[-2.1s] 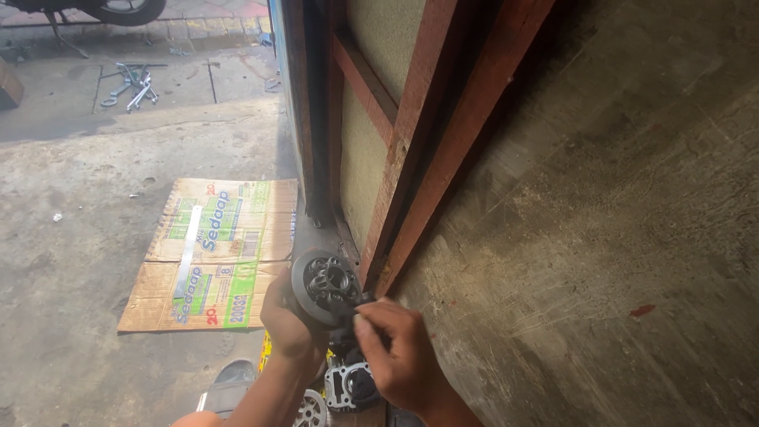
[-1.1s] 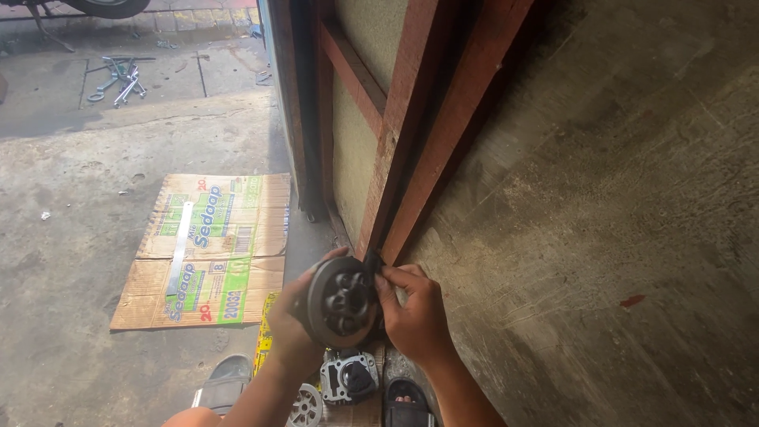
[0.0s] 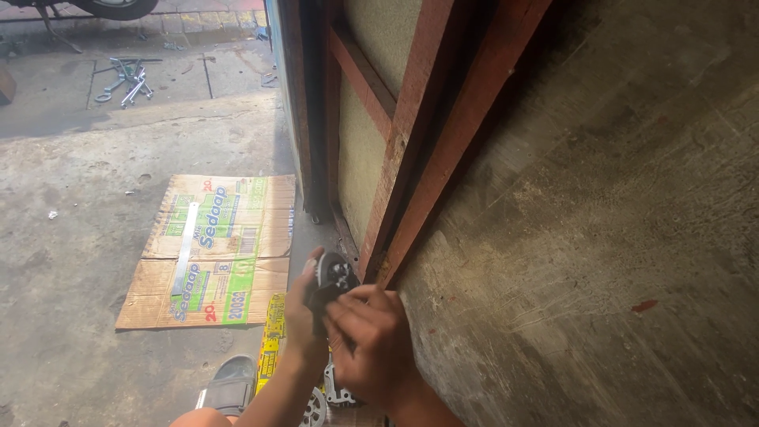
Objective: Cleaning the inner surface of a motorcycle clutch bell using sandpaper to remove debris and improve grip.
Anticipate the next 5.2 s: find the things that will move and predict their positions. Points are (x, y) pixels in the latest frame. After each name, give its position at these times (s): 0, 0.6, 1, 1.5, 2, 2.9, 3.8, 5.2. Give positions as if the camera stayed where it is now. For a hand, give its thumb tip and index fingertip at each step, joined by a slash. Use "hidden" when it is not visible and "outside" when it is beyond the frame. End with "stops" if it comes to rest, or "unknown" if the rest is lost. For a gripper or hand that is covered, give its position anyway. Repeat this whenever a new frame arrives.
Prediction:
round grey metal clutch hub: (332, 280) (358, 310) (351, 298) (317, 282) (332, 280) (340, 293) (328, 282) (327, 286)
dark piece of sandpaper: (319, 301) (371, 266) (381, 278) (346, 309) (329, 307) (377, 271) (331, 310) (367, 280)
left hand: (308, 266)/(325, 249) (350, 275)/(372, 263) (328, 272)/(350, 257) (280, 264)/(311, 262) (308, 265)/(324, 251) (345, 281)/(344, 253) (301, 261)/(318, 254) (287, 259)/(323, 252)
right hand: (327, 320)/(324, 313) (375, 280)/(362, 275) (387, 276)/(395, 306) (350, 324)/(352, 342) (333, 321)/(330, 311) (382, 279)/(367, 280) (329, 330)/(327, 321) (376, 287)/(371, 296)

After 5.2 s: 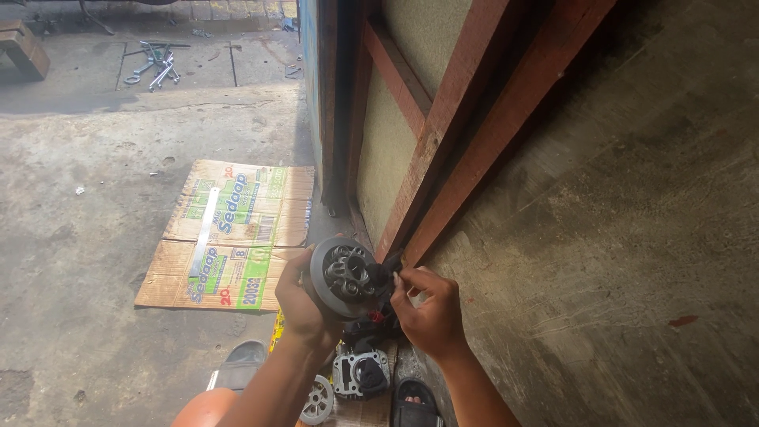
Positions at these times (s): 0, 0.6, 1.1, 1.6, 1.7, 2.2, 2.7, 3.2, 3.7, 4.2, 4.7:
round grey metal clutch hub: (347, 278) (348, 276) (341, 273) (337, 273) (336, 272) (357, 267) (365, 295) (328, 279) (355, 273) (367, 296) (334, 281)
dark piece of sandpaper: (387, 274) (396, 270) (378, 275) (377, 287) (374, 292) (332, 287) (391, 263) (359, 299) (349, 281) (395, 265) (368, 297)
left hand: (310, 248)/(345, 243) (310, 249)/(347, 240) (304, 248)/(341, 241) (298, 249)/(322, 256) (298, 249)/(322, 253) (334, 264)/(344, 251) (350, 268)/(369, 247) (298, 254)/(325, 257) (339, 263)/(356, 254) (347, 260)/(369, 250) (299, 258)/(322, 267)
right hand: (396, 282)/(390, 290) (406, 277)/(397, 281) (382, 296)/(376, 266) (369, 313)/(374, 309) (368, 315)/(372, 308) (342, 319)/(340, 278) (397, 267)/(363, 295) (348, 317)/(355, 327) (353, 315)/(355, 267) (397, 271)/(369, 298) (366, 308)/(377, 333)

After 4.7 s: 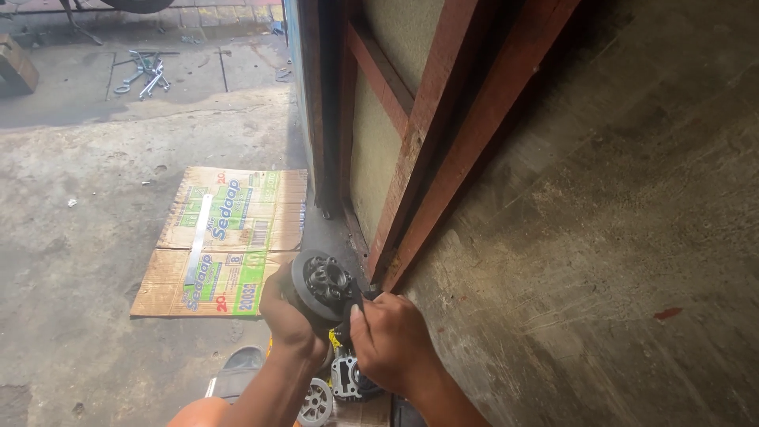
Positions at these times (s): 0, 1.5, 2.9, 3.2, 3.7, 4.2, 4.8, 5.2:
round grey metal clutch hub: (323, 285) (350, 295) (353, 294) (350, 297) (358, 302) (354, 299) (348, 300) (355, 291)
dark piece of sandpaper: (357, 300) (372, 299) (378, 299) (375, 302) (386, 305) (397, 282) (379, 305) (379, 280)
left hand: (287, 263)/(310, 272) (321, 265)/(350, 244) (324, 264)/(350, 246) (328, 264)/(353, 252) (338, 267)/(365, 257) (329, 256)/(360, 268) (331, 261)/(361, 264) (364, 280)/(364, 279)
right hand: (355, 311)/(368, 336) (366, 307)/(366, 303) (394, 321)/(377, 294) (381, 329)/(369, 297) (382, 329)/(371, 313) (398, 300)/(394, 292) (354, 328)/(370, 308) (367, 300)/(375, 293)

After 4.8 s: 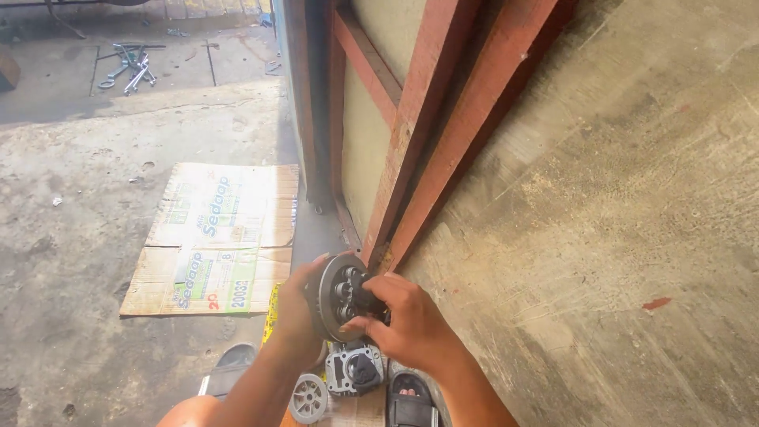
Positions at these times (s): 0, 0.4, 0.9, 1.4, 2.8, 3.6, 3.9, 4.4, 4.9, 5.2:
round grey metal clutch hub: (340, 297) (346, 287) (351, 287) (341, 287) (352, 293) (355, 295) (362, 299) (352, 290) (346, 289) (339, 287)
dark piece of sandpaper: (371, 301) (371, 277) (381, 274) (367, 281) (398, 276) (382, 289) (386, 289) (393, 274) (374, 292) (367, 295)
left hand: (322, 257)/(353, 260) (356, 276)/(356, 275) (348, 262)/(349, 242) (313, 253)/(352, 267) (321, 259)/(366, 258) (332, 265)/(364, 250) (363, 277)/(375, 295) (324, 256)/(362, 259) (324, 258)/(353, 271) (327, 256)/(348, 271)
right hand: (347, 324)/(363, 304) (359, 297)/(367, 289) (355, 276)/(357, 283) (359, 283)/(363, 306) (414, 255)/(390, 273) (385, 299)/(376, 276) (387, 294)/(380, 280) (393, 282)/(381, 272) (380, 307)/(363, 285) (351, 309)/(354, 283)

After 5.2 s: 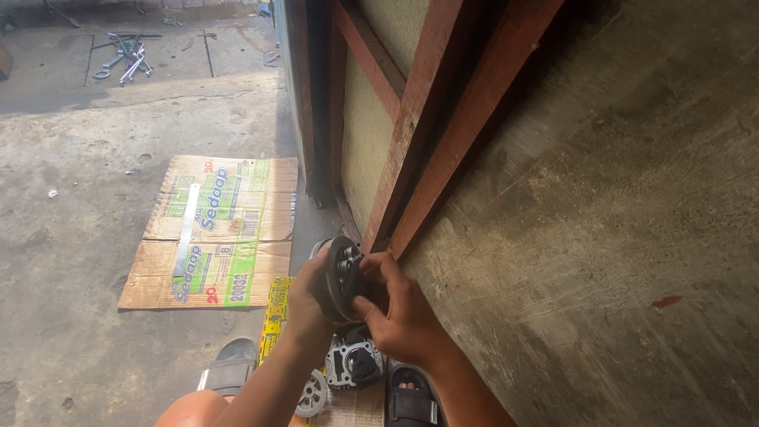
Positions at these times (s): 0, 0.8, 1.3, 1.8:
round grey metal clutch hub: (339, 280) (340, 271) (356, 277) (360, 276)
left hand: (328, 249)/(349, 264) (298, 246)/(329, 252) (327, 243)/(364, 262) (338, 261)/(331, 253)
right hand: (352, 302)/(354, 276) (371, 266)/(352, 280) (370, 274)/(353, 271) (368, 273)/(382, 270)

